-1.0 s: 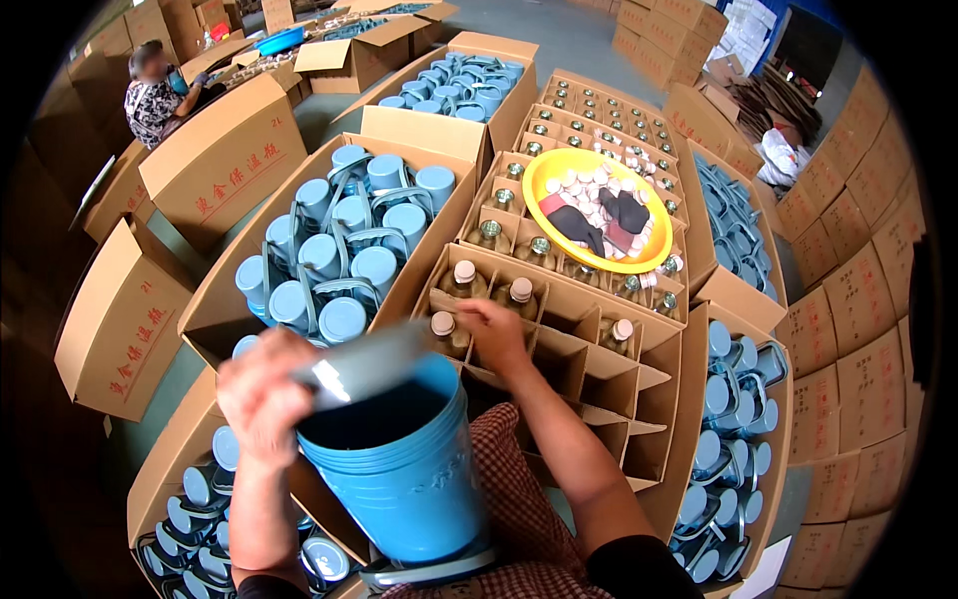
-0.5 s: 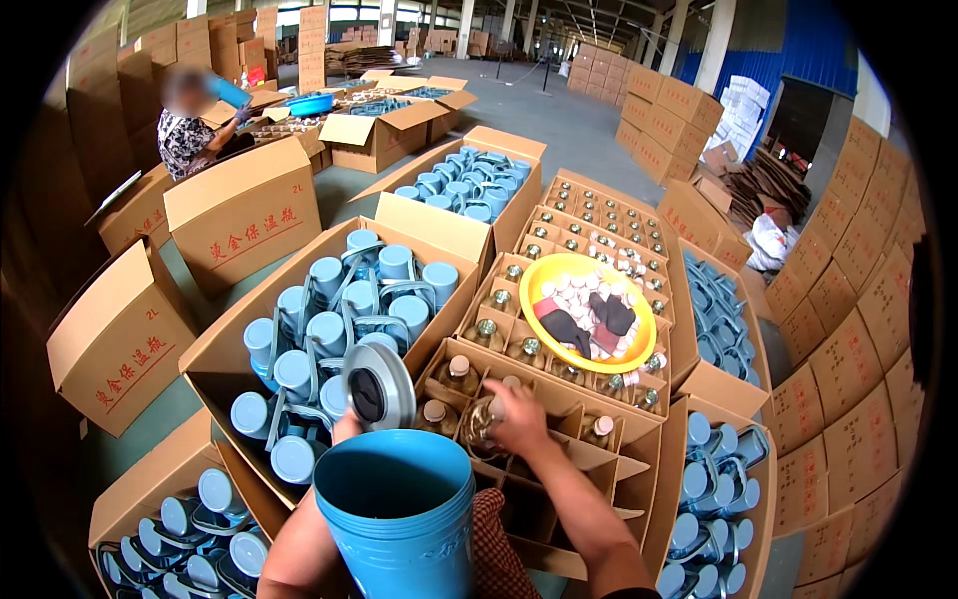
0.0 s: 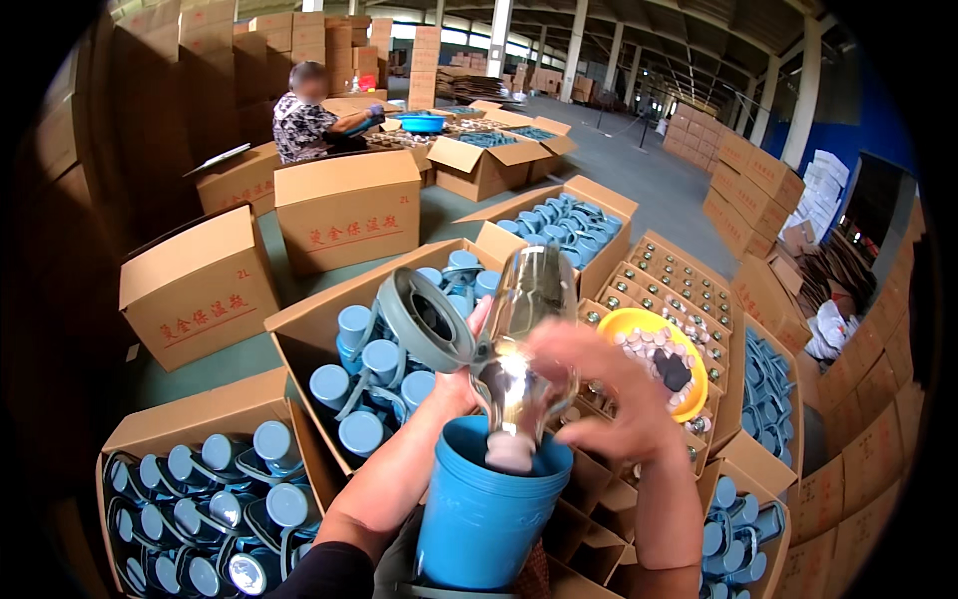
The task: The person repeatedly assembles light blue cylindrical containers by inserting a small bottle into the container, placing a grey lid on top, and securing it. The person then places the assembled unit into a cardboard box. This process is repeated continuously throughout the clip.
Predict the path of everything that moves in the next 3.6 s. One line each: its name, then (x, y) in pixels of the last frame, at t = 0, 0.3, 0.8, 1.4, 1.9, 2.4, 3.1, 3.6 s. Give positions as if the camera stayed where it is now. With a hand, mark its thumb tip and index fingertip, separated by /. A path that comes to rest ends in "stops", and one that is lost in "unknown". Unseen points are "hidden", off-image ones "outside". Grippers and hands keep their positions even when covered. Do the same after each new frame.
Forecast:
light blue cylindrical container: (488, 506) (515, 516) (501, 519) (499, 525) (490, 529) (485, 523) (494, 519) (505, 530)
round grey lid: (425, 319) (418, 401) (445, 332) (526, 443) (517, 445) (516, 443) (517, 445) (554, 453)
silvery glass liner bottle: (527, 352) (583, 388) (522, 456) hidden hidden hidden hidden hidden
left hand: (488, 312)/(518, 311) (500, 390)/(529, 382) (402, 320)/(425, 309) (488, 455)/(511, 429) (467, 518)/(496, 439) (511, 496)/(515, 437) (488, 447)/(485, 432) (550, 472)/(543, 445)
right hand: (569, 403)/(557, 337) (667, 335)/(629, 293) (528, 458)/(535, 447) (613, 443)/(573, 434) (596, 481)/(574, 453) (604, 438)/(568, 426) (634, 450)/(580, 401) (631, 422)/(555, 393)

